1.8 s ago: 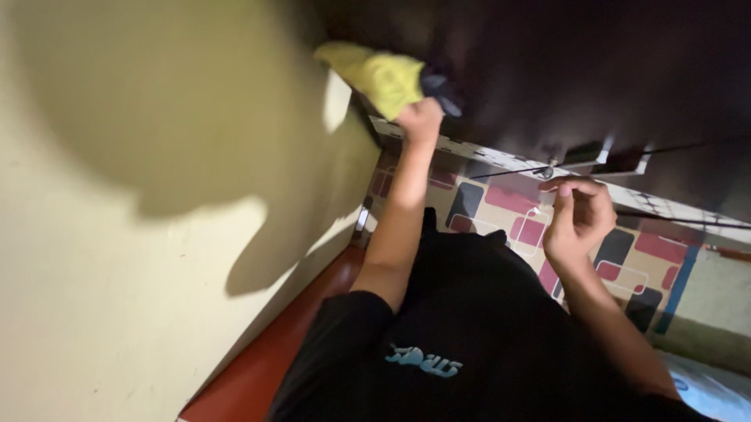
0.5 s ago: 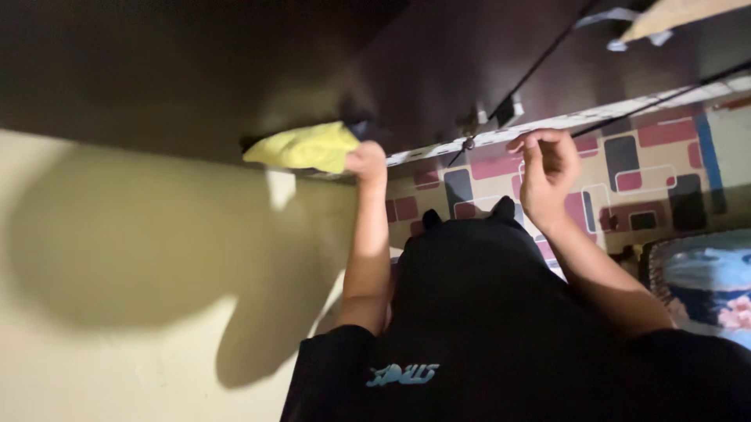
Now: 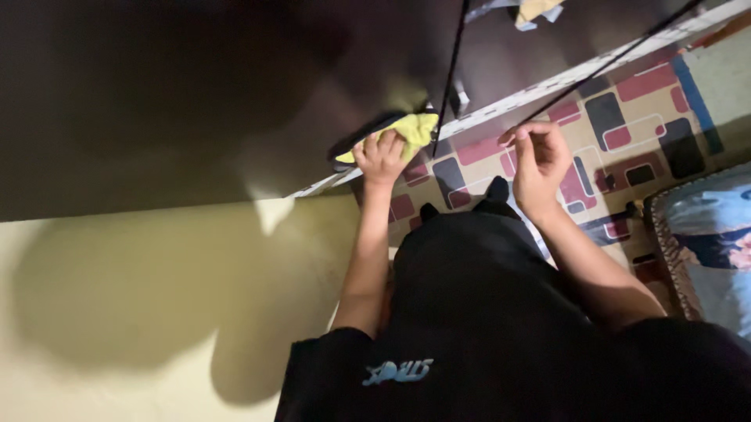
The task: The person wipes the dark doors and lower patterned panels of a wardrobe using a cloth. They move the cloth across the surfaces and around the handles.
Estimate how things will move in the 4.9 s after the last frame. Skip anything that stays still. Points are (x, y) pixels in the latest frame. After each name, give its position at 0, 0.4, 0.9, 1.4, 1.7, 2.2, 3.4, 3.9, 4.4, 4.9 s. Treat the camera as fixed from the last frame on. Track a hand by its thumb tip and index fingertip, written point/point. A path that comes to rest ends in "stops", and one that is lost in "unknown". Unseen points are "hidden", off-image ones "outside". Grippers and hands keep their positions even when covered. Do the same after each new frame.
yellow and dark gray cloth: (393, 135) (392, 176) (471, 208) (567, 206) (607, 188) (635, 134) outside (474, 58) outside outside
left hand: (414, 137)/(398, 136) (400, 194)/(393, 176) (460, 213)/(459, 195) (557, 202)/(563, 187) (564, 197)/(556, 173) (546, 195)/(543, 177) (511, 109)/(505, 93) (468, 138)/(460, 130) (509, 103)/(501, 91) (523, 87)/(481, 66)
right hand: (520, 131)/(520, 131) (580, 155)/(578, 155) (519, 195)/(522, 170) (583, 219)/(571, 203) (623, 190)/(610, 190) (648, 126)/(652, 123) (614, 2)/outside (422, 85)/(410, 76) outside (477, 33)/(455, 18)

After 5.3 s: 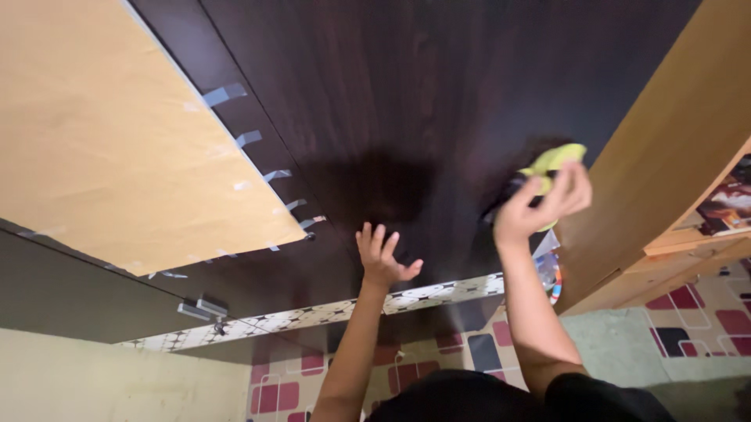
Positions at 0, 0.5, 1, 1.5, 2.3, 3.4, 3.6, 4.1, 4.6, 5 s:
yellow and dark gray cloth: (543, 173) (418, 216) (592, 135) (413, 164) (356, 182) (462, 271) (428, 282) (423, 271) (372, 276) (462, 240)
left hand: (420, 260)/(391, 234) (430, 280)/(395, 257) (424, 282)/(396, 257) (412, 297)/(385, 270) (337, 321)/(314, 300) (360, 330)/(351, 310) (360, 326)/(353, 310) (364, 325)/(359, 312) (366, 328)/(363, 312) (365, 308)/(361, 298)
right hand: (532, 177)/(556, 162) (371, 230)/(357, 211) (594, 130)/(624, 115) (375, 170)/(355, 150) (324, 191)/(313, 167) (479, 265)/(496, 268) (445, 277)/(446, 280) (440, 265)/(452, 266) (349, 284)/(340, 271) (462, 247)/(470, 237)

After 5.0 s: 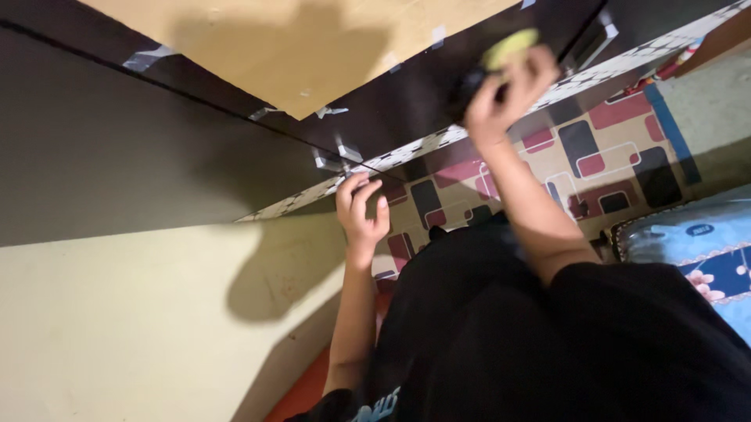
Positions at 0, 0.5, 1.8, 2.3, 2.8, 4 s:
yellow and dark gray cloth: (499, 61) (393, 133) (447, 130) (575, 145) (476, 214) (577, 155)
left hand: (384, 191)/(376, 180) (362, 161)/(354, 155) (365, 186)/(363, 188) (416, 193)/(413, 192) (473, 214)/(472, 201) (533, 187)/(531, 175)
right hand: (501, 71)/(511, 52) (357, 148)/(345, 139) (429, 142)/(410, 139) (574, 146)/(581, 138) (491, 213)/(482, 198) (608, 154)/(591, 149)

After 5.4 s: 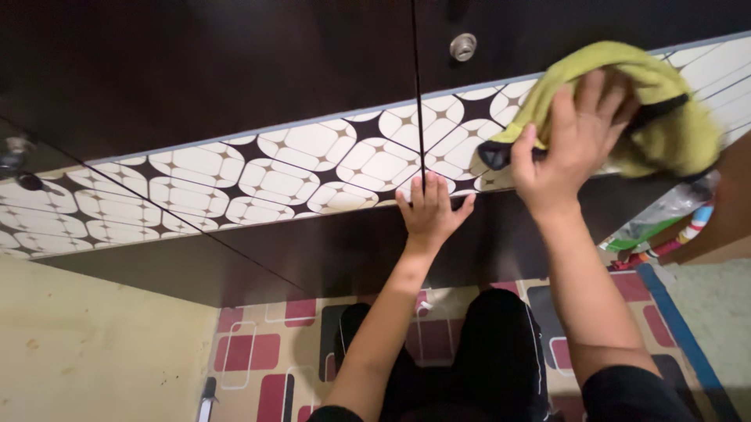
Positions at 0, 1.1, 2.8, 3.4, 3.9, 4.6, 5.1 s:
yellow and dark gray cloth: (616, 105) (300, 116) hidden (549, 187) (528, 150) (625, 184) (693, 220)
left hand: (472, 192)/(439, 173) (267, 215)/(189, 179) (223, 215)/(166, 186) (453, 200)/(433, 167) (468, 195)/(450, 172) (466, 199)/(443, 178) (462, 205)/(441, 187)
right hand: (522, 126)/(550, 84) (263, 161)/(218, 122) unknown

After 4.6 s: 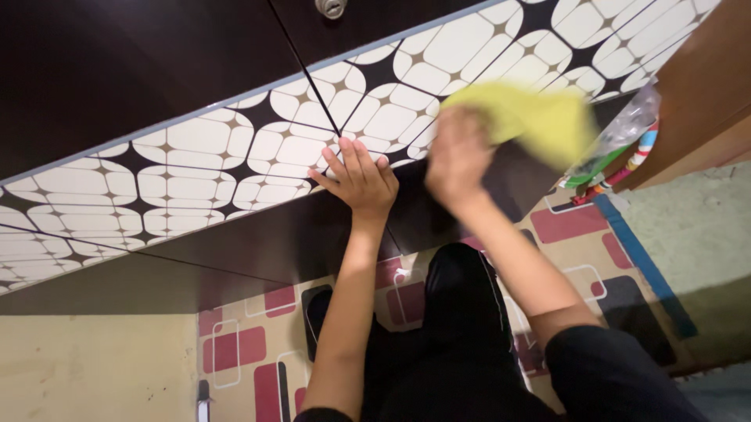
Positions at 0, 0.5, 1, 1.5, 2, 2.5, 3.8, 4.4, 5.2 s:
yellow and dark gray cloth: (522, 120) (599, 146) (425, 197) (718, 121) (517, 176) (411, 158) (332, 144) (214, 205) (309, 213)
left hand: (382, 159)/(354, 141) (377, 166)/(347, 151) (380, 175)/(351, 167) (365, 189)/(337, 178) (391, 191)/(373, 176) (369, 219)/(359, 203) (284, 185)/(205, 171) (283, 215)/(204, 207) (273, 279)/(219, 268)
right hand: (447, 136)/(456, 102) (571, 139)/(606, 122) (416, 194)/(419, 162) (593, 46)/(644, 13) (457, 185)/(488, 166) (367, 181)/(343, 161) (309, 176)/(280, 131) (225, 231)/(192, 204) (247, 240)/(228, 226)

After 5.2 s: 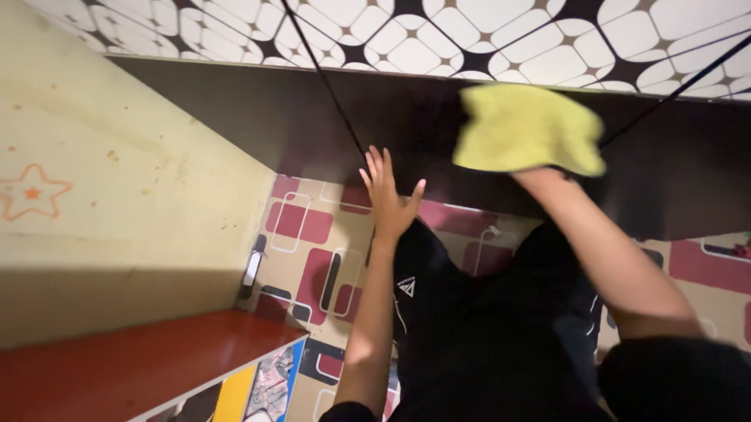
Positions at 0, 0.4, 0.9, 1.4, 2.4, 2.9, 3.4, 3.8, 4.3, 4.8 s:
yellow and dark gray cloth: (528, 131) (583, 154) (373, 140) (584, 141) (541, 249) (561, 259) (574, 150) (703, 163) (622, 165) outside
left hand: (425, 182)/(382, 149) (397, 145)/(350, 104) (367, 199)/(342, 162) (422, 210)/(422, 173) (518, 250)/(511, 237) (567, 227)/(570, 204) (572, 193)/(565, 160) (587, 195)/(576, 158) (620, 215)/(608, 168) (714, 220)/(747, 156)
right hand: (445, 131)/(437, 108) (472, 147)/(470, 124) (379, 136)/(373, 118) (514, 138)/(521, 115) (575, 232)/(564, 222) (570, 257)/(561, 247) (532, 180)/(549, 157) (653, 157)/(723, 159) (569, 175)/(610, 168) outside

